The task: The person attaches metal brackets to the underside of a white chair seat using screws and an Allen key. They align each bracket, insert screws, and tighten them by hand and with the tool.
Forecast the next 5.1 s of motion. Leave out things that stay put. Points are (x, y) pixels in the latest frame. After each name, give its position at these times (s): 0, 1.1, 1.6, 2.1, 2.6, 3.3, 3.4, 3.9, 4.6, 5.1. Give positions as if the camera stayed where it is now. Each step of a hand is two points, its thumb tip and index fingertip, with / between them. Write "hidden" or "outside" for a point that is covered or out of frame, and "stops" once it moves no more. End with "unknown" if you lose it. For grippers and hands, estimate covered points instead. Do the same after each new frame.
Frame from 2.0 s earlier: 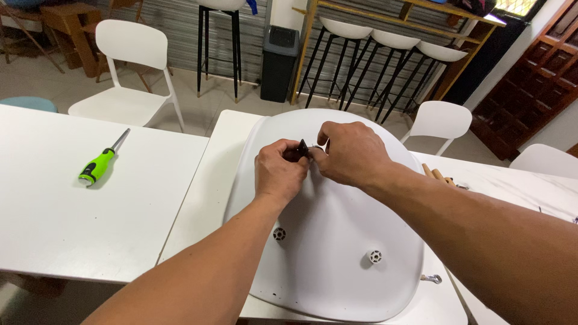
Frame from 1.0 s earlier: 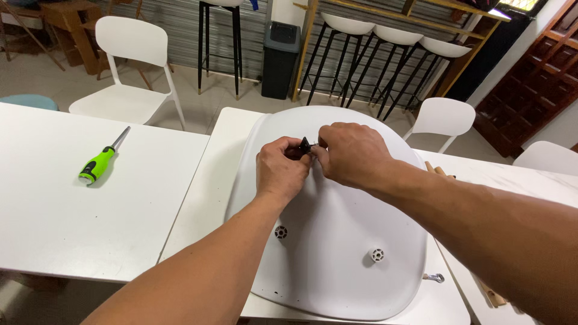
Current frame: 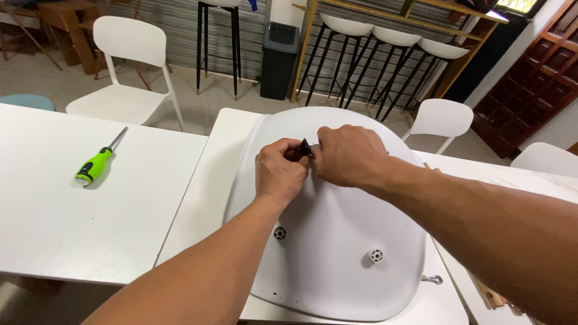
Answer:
silver Allen key: hidden (386, 140) hidden hidden hidden (360, 177) (382, 195) (395, 233) (369, 207) (332, 171)
right hand: (314, 149)/(330, 153) (317, 153)/(333, 152) (317, 155)/(331, 145) (317, 150)/(325, 144) (319, 155)/(328, 145) (375, 153)/(356, 137) (376, 166)/(356, 154) (372, 208)/(349, 190) (362, 175)/(346, 146) (328, 176)/(321, 168)

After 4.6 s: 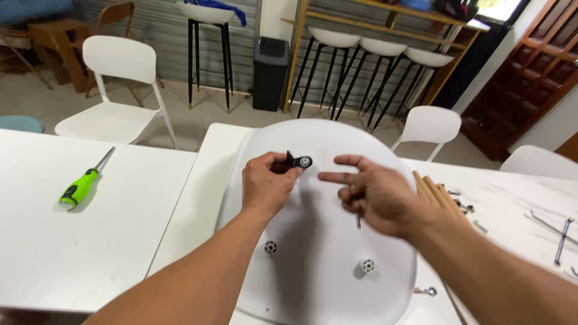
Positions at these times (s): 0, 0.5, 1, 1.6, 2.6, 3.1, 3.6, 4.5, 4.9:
silver Allen key: (358, 219) (320, 183) (327, 161) (313, 153) (303, 180) (307, 148) (312, 151) stops
right hand: (349, 187)/(333, 159) (316, 189)/(310, 181) (329, 163)/(330, 164) (319, 157)/(313, 150) (303, 161)/(296, 178) (322, 151)/(311, 143) (323, 150)/(313, 150) (322, 152)/(306, 156) (320, 151)/(309, 155)

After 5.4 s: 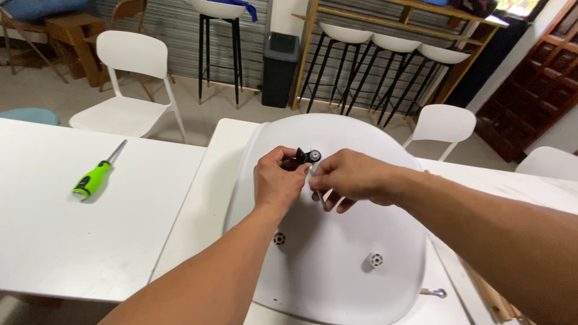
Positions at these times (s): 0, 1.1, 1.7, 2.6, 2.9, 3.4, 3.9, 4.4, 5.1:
white plastic chair seat: (326, 219) (326, 219) (326, 219) (333, 199) (330, 190) (319, 183) (305, 212) (297, 236) (291, 239)
black metal angle bracket: (305, 156) (306, 155) (307, 153) (303, 144) (301, 140) (292, 133) (273, 158) (256, 179) (263, 178)
silver Allen key: (318, 190) (326, 148) (322, 143) (331, 113) (398, 137) (385, 164) (389, 190) (396, 186) (290, 181)
silver screw: (314, 155) (314, 154) (315, 152) (310, 135) stops
left hand: (307, 165)/(300, 161) (310, 164)/(306, 163) (310, 162)/(305, 160) (308, 158)/(296, 150) (303, 154)/(294, 144) (294, 144)/(283, 136) (272, 173)/(261, 161) (257, 196)/(249, 186) (260, 196)/(252, 181)
right hand: (313, 176)/(314, 192) (336, 150)/(329, 150) (331, 144)/(326, 144) (346, 115)/(343, 124) (396, 137)/(390, 146) (388, 164)/(381, 172) (393, 191)/(385, 198) (401, 192)/(393, 195) (297, 192)/(299, 191)

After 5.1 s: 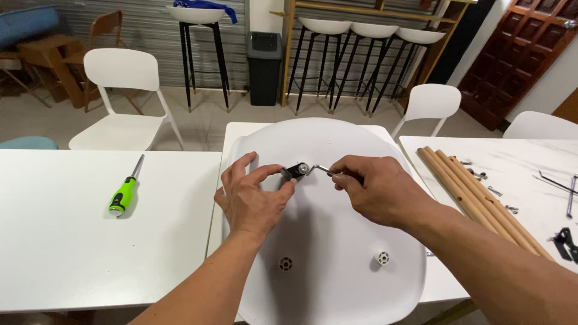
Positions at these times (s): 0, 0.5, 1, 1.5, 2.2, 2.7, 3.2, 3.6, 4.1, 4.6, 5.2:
silver Allen key: (324, 170) (322, 168) (316, 167) (296, 189) (318, 169) (315, 164) (304, 188) (327, 169) (314, 165) (312, 164) (299, 192)
right hand: (333, 178)/(333, 177) (335, 175)/(332, 172) (335, 168)/(320, 164) (294, 191)/(294, 203) (336, 173)/(324, 168) (339, 160)/(323, 161) (298, 190)/(295, 204) (342, 177)/(331, 169) (332, 161)/(318, 159) (322, 157)/(307, 159) (295, 191)/(294, 202)

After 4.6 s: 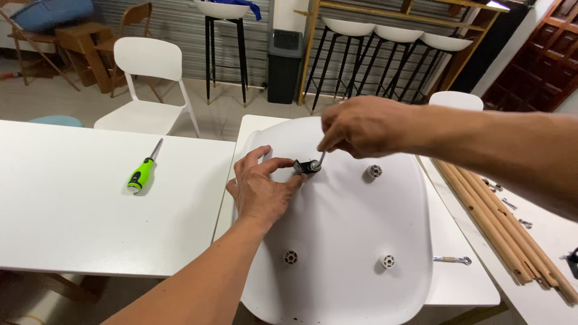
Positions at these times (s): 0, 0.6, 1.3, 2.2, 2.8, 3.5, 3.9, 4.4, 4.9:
black metal angle bracket: (304, 167) (305, 168) (307, 169) (308, 173) (317, 177) (322, 182) (319, 180) (314, 176) (313, 177)
silver Allen key: (322, 157) (308, 183) (331, 163) (319, 186) (327, 190) (339, 170) (335, 162) (335, 166) (331, 163)
silver screw: (315, 165) (316, 168) (318, 168) (318, 172) (326, 174) stops
left hand: (307, 179)/(295, 171) (305, 181)/(296, 169) (310, 182)/(297, 176) (310, 185)/(299, 176) (319, 190)/(305, 179) (333, 197)/(319, 193) (326, 197)/(313, 190) (314, 188)/(305, 177) (312, 190)/(304, 178)
right hand: (333, 151)/(318, 152) (303, 182)/(302, 192) (345, 168)/(342, 165) (313, 191)/(318, 203) (327, 207)/(329, 214) (357, 170)/(347, 166) (360, 159)/(342, 154) (352, 163)/(340, 158) (351, 152)/(329, 154)

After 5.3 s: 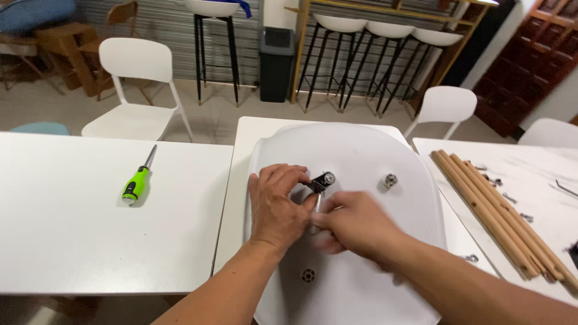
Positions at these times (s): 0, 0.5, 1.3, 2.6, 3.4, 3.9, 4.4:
silver Allen key: (317, 208) (351, 181) (342, 173) (354, 197) (341, 174) (325, 192) (341, 178)
right hand: (316, 215)/(321, 224) (363, 190)/(361, 187) (365, 172)/(344, 163) (359, 210)/(363, 211) (350, 176)/(341, 168) (325, 191)/(316, 203) (354, 190)/(347, 187)

